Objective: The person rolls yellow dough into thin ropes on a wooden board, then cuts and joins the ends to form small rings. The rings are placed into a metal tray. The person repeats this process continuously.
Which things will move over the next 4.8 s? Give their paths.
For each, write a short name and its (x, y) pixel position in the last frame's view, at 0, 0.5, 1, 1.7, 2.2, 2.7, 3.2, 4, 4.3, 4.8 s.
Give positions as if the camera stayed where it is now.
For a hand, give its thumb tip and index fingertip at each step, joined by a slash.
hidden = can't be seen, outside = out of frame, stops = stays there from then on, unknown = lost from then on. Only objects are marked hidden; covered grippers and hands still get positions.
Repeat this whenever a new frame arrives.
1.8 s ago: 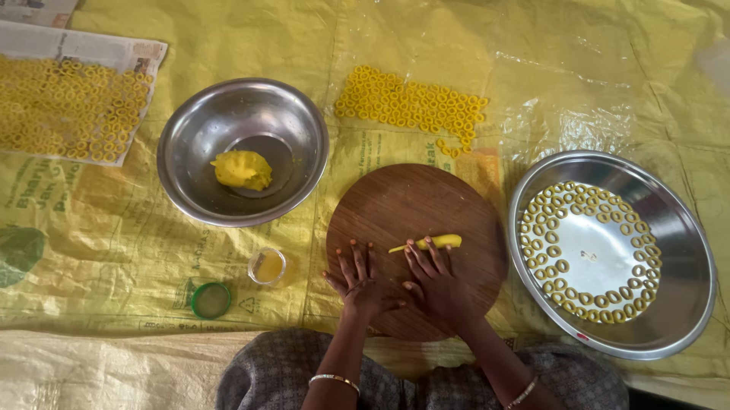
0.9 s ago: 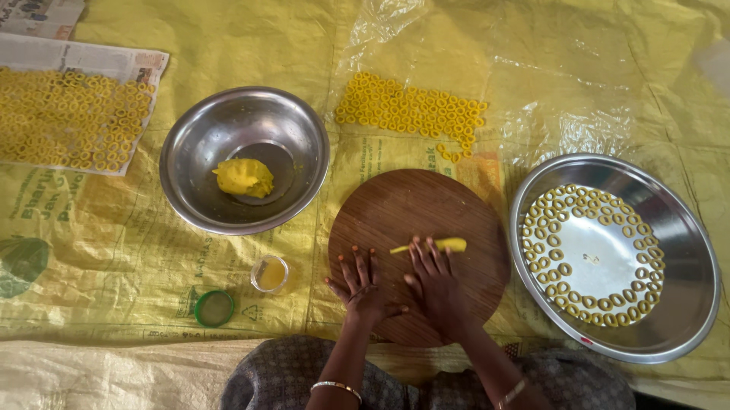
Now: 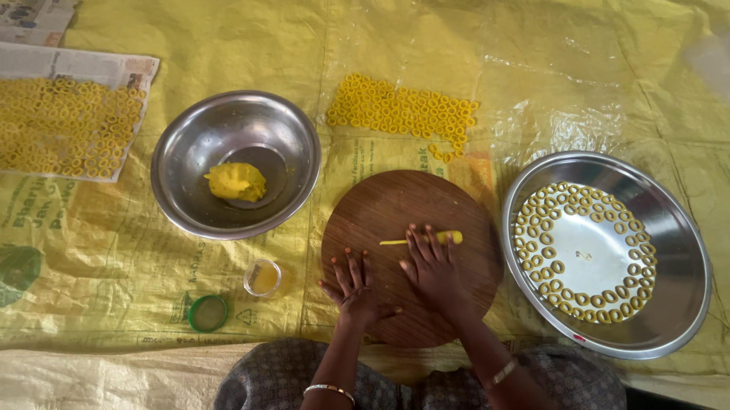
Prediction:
yellow dough rope: (429, 239) (428, 236) (429, 233) (434, 249) (434, 245) (436, 244) (437, 242) (443, 244) stops
right hand: (402, 263)/(409, 232) (403, 254)/(409, 223) (406, 251)/(412, 221) (419, 282)/(425, 253) (414, 276)/(423, 242) (417, 273)/(426, 240) (416, 265)/(428, 232) (425, 266)/(439, 234) (426, 280)/(441, 243) (426, 272)/(442, 235)

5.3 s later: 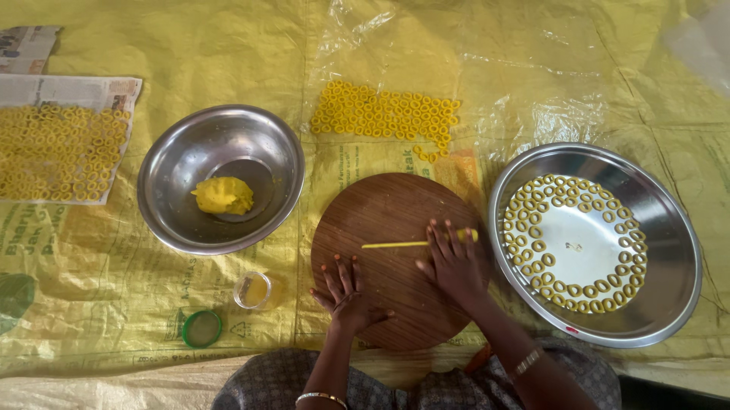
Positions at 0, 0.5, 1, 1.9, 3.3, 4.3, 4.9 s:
left hand: (396, 320)/(352, 261) (396, 319)/(352, 259) (397, 320)/(354, 258) (395, 319)/(352, 258) (394, 318)/(350, 261) (385, 316)/(348, 258) (350, 315)/(344, 261)
right hand: (417, 261)/(430, 227) (417, 257)/(432, 221) (431, 282)/(434, 251) (417, 282)/(422, 248) (389, 285)/(399, 249) (365, 281)/(375, 248) (359, 287)/(366, 256)

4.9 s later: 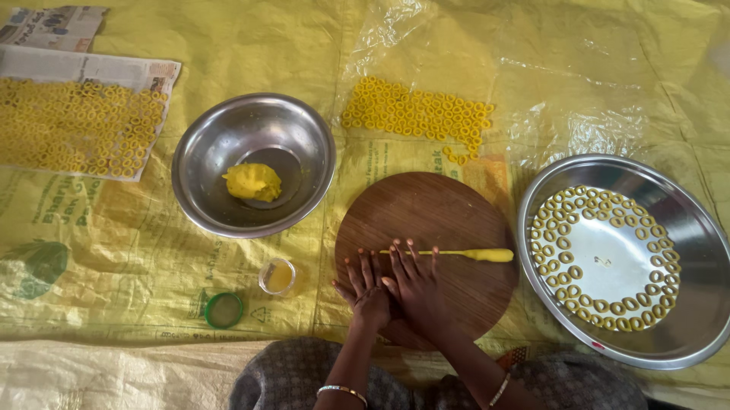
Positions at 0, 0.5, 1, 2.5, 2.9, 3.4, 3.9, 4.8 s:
small yellow dough ring: hidden hidden hidden (415, 262) (416, 262) (414, 263) (377, 260) (365, 249)
left hand: (374, 307)/(371, 254) (381, 266)/(387, 238) (391, 255)/(390, 251) (407, 256)/(405, 258) (407, 262)/(406, 258) (392, 265)/(395, 251) (370, 256)/(369, 253) (347, 259)/(352, 239)
right hand: (385, 280)/(394, 250) (441, 269)/(433, 261) (414, 277)/(413, 260) (417, 262)/(413, 261) (425, 266)/(417, 252) (415, 272)/(412, 258) (417, 269)/(413, 253) (438, 267)/(435, 260)

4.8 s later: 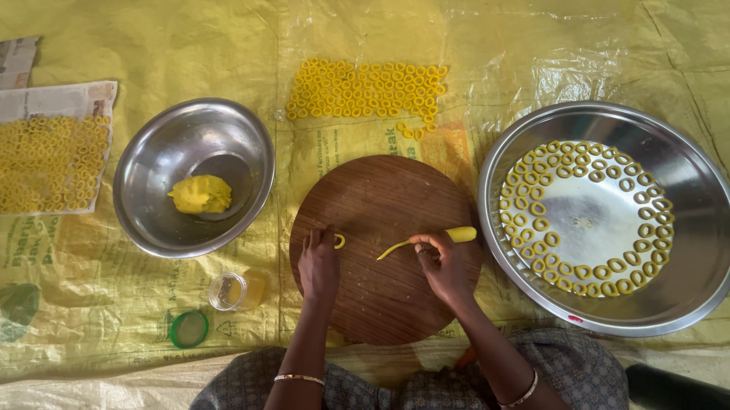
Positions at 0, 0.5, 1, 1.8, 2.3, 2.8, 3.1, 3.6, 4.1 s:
yellow dough rope: (436, 237) (440, 236) (441, 235) (452, 234) (454, 235) stops
small yellow dough ring: hidden hidden hidden (414, 242) (411, 244) (411, 244) (406, 242) (385, 242) (403, 244)
left hand: (327, 250)/(330, 229) (395, 246)/(393, 240) (402, 237)/(401, 238) (408, 232)/(409, 233) (410, 237)/(410, 235) (414, 240)/(412, 236) (409, 240)/(408, 234) (384, 236)/(385, 230) (392, 237)/(396, 235)
right hand: (417, 248)/(413, 241) (415, 258)/(413, 250) (409, 260)/(415, 250) (425, 245)/(427, 237) (421, 244)/(421, 241) (433, 247)/(427, 238) (421, 250)/(417, 236) (417, 248)/(412, 231) (413, 242)/(407, 237)

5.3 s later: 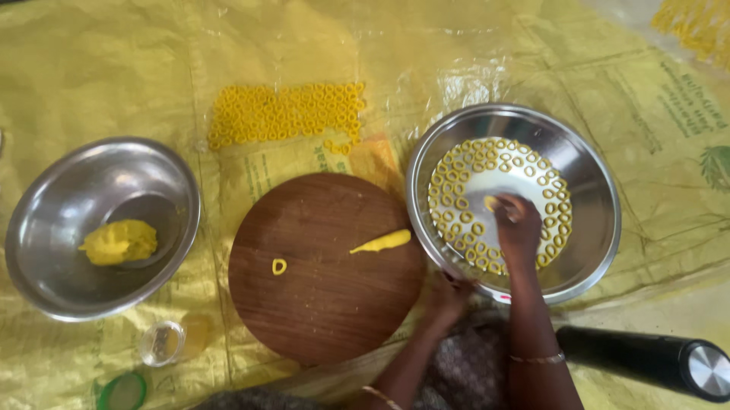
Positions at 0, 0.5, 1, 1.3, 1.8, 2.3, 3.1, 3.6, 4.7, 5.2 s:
small yellow dough ring: (278, 266) (278, 266) (278, 266) (278, 266) (278, 264) (278, 267) (408, 209) (428, 217) (494, 237) hidden
small yellow dough ring: (490, 204) (489, 217) (476, 226) (473, 228) (467, 227) (467, 227) hidden hidden hidden hidden
left hand: (471, 283)/(460, 272) (449, 266)/(426, 254) (447, 264)/(419, 249) (379, 269)/(363, 254) (260, 271)/(261, 264) (270, 267)/(264, 259) (407, 204)/(407, 197) (426, 209)/(427, 204) (423, 236)/(426, 231) (313, 300)/(289, 269)
right hand: (496, 205)/(500, 198) (492, 216)/(494, 213) (478, 223)/(482, 221) (481, 224)/(480, 223) (483, 218)/(482, 212) (481, 211)/(479, 207) (437, 217)/(425, 206) (446, 208)/(438, 203) (495, 237)/(495, 236) (484, 218)/(480, 208)

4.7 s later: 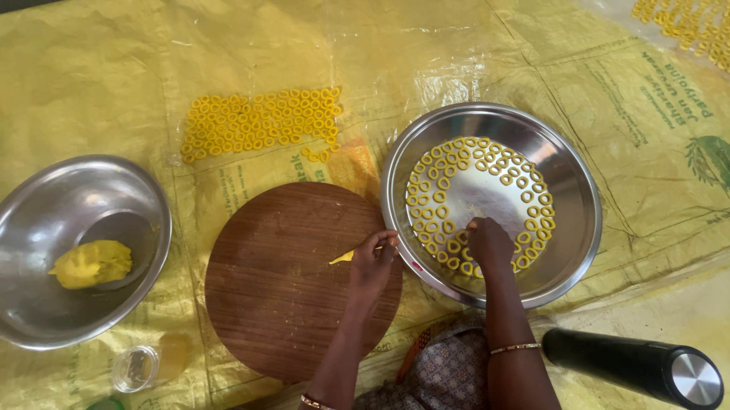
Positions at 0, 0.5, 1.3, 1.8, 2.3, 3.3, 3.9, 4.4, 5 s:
yellow dough rope: (351, 255) (351, 255) (278, 291) (276, 272) (279, 285) (284, 285) (287, 285) (286, 278) (288, 278)
left hand: (394, 240)/(396, 234) (285, 314)/(258, 285) (299, 349)/(241, 297) (299, 346)/(242, 297) stops
right hand: (469, 233)/(468, 232) (453, 216)/(449, 207) (298, 286)/(284, 264) (261, 302)/(255, 262) (276, 327)/(269, 289) (283, 330)/(274, 287) (289, 330)/(280, 289) (287, 311)/(278, 275) (291, 311)/(283, 274)

